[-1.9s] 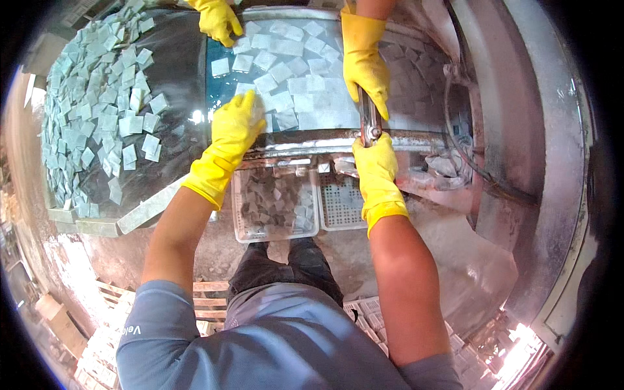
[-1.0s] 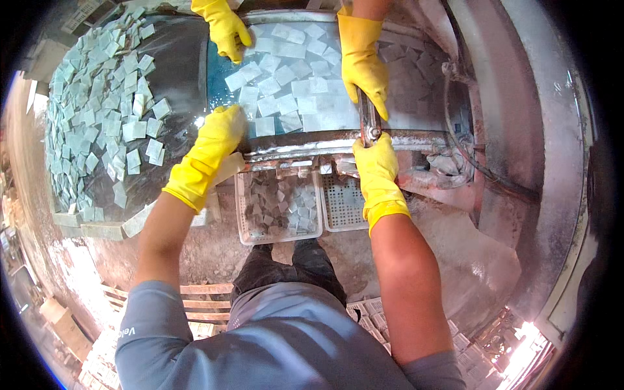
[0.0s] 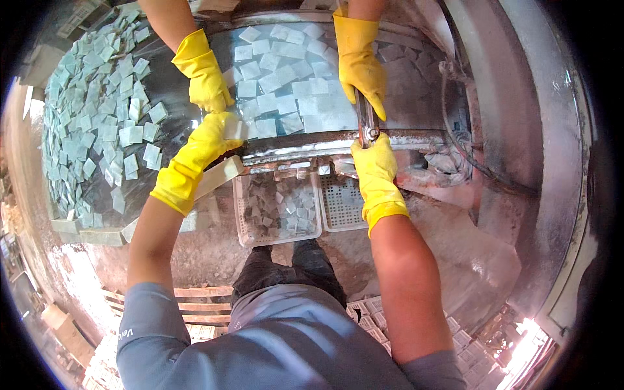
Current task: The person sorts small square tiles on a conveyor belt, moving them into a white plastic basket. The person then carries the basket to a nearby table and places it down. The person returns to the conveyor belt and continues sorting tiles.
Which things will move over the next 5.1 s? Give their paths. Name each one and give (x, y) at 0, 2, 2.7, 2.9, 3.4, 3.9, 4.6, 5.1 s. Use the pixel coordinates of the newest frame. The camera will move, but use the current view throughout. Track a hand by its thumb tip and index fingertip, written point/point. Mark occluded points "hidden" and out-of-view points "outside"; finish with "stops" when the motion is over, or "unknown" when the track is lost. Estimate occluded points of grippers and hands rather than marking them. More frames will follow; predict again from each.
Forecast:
small square pale tile: hidden hidden hidden hidden hidden hidden (198, 128) (223, 132)
left hand: (235, 143)/(235, 123) (161, 130)/(150, 112) (228, 131)/(234, 109) (227, 138)/(231, 111) (217, 112)/(217, 96) (233, 121)/(229, 108) (203, 130)/(198, 114) (227, 141)/(225, 128)

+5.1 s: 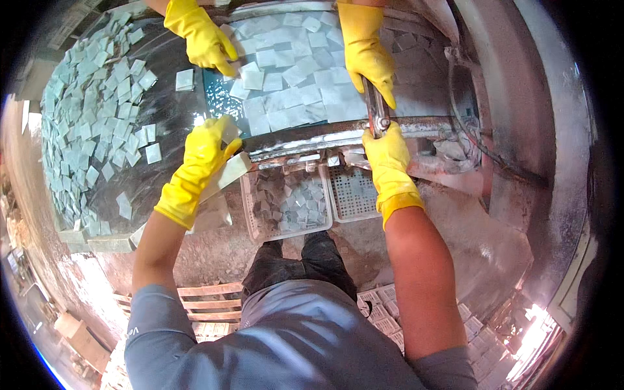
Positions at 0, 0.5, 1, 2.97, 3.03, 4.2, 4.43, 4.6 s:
small square pale tile: (227, 129) (245, 131) (246, 130) hidden hidden hidden hidden hidden
small square pale tile: hidden hidden hidden (190, 117) (200, 116) (223, 134) hidden hidden
small square pale tile: hidden hidden hidden hidden hidden (208, 102) (201, 100) (203, 88)
left hand: (233, 137)/(230, 124) (239, 141)/(245, 126) (166, 121)/(144, 111) (197, 123)/(187, 108) (205, 125)/(196, 110) (222, 141)/(222, 125) (198, 103)/(197, 86) (196, 83)/(200, 70)

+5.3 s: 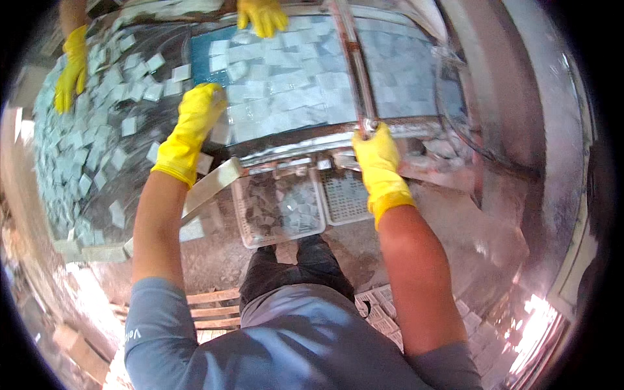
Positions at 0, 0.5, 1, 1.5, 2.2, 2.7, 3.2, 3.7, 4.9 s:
small square pale tile: (203, 163) (203, 163) (203, 163) (200, 165) (196, 167) (203, 132) (242, 107) hidden hidden
left hand: (218, 103)/(215, 92) (210, 84)/(204, 77) (201, 96)/(192, 76) (242, 98)/(218, 78) (193, 175)/(196, 145) (205, 144)/(204, 123) (243, 124)/(239, 94) (301, 126)/(289, 90) (266, 37)/(267, 32)
right hand: (352, 129)/(370, 125) (350, 131)/(368, 125) (350, 130)/(368, 125) (351, 129)/(367, 126) (348, 130)/(364, 124) (347, 129)/(367, 124) (346, 131)/(363, 123) (345, 132)/(362, 123) (341, 136)/(361, 128)

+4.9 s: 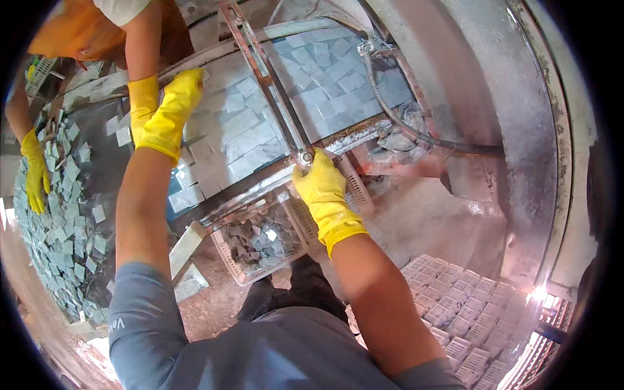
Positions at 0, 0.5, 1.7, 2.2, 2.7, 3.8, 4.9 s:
long hinged metal guard panel: hidden hidden hidden hidden hidden (493, 170) (493, 137)
small square pale tile: hidden (161, 190) (170, 199) (193, 187) hidden hidden hidden
left hand: (205, 86)/(205, 79) (147, 198)/(149, 184) (174, 205)/(176, 196) (218, 202)/(203, 184) (269, 345)/(260, 337) (336, 287)/(328, 275) (485, 137)/(481, 125)
right hand: (297, 169)/(316, 155) (299, 164)/(315, 150) (297, 160)/(315, 152) (292, 159)/(309, 148) (294, 177)/(303, 154) (379, 294)/(377, 295) (438, 263)/(437, 262)

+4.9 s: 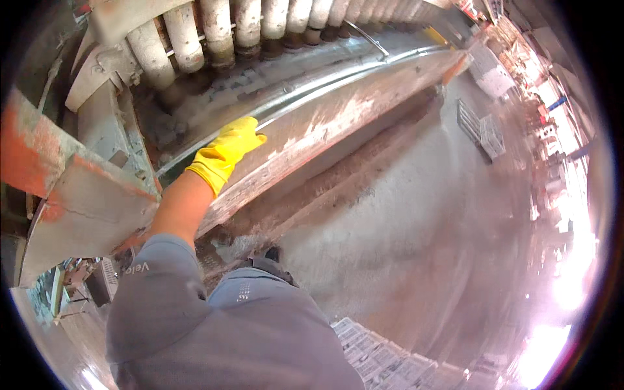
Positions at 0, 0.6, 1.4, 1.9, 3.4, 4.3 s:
long hinged metal guard panel: (327, 125) (315, 121) (288, 143) (290, 147) (328, 205) (327, 174)
left hand: (265, 138)/(255, 126) (223, 136)/(205, 133) (204, 131)/(198, 140) (172, 130)/(169, 130) (143, 137)/(140, 138) (191, 129)/(198, 131)
right hand: (330, 329)/(334, 326) (371, 136)/(375, 127) (316, 78)/(316, 77) (313, 77)/(319, 80) (357, 119)/(358, 119) (357, 119)/(356, 118)

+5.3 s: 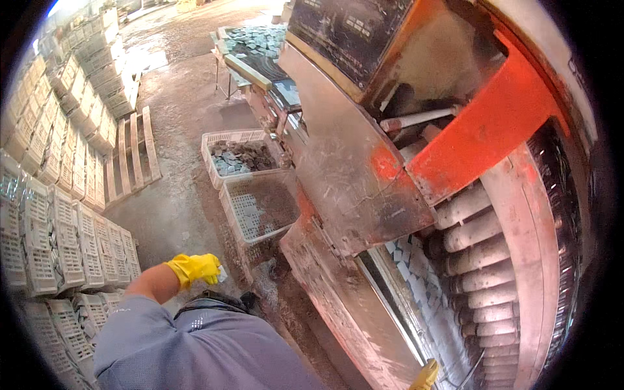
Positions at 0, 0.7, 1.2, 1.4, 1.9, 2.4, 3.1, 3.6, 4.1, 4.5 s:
long hinged metal guard panel: (346, 317) (359, 314) (394, 322) (397, 322) (392, 319) (415, 357) (403, 327) (394, 320) (384, 317) (385, 316)
left hand: (221, 272)/(220, 275) (308, 273)/(319, 260) (381, 285)/(392, 268) (372, 284)/(385, 266) (354, 259)/(362, 242) (357, 241)/(367, 230) (388, 270)/(388, 258) (372, 211)/(369, 197) (377, 199)/(374, 188) (381, 205)/(378, 193)
right hand: (429, 360)/(432, 361) (427, 339)/(428, 340) (432, 340)/(428, 344) (434, 338)/(431, 341) (422, 314)/(421, 318) (439, 318)/(434, 322) (429, 332)/(435, 330) (430, 331)/(433, 330) (431, 338)/(433, 338) (433, 338)/(434, 338)

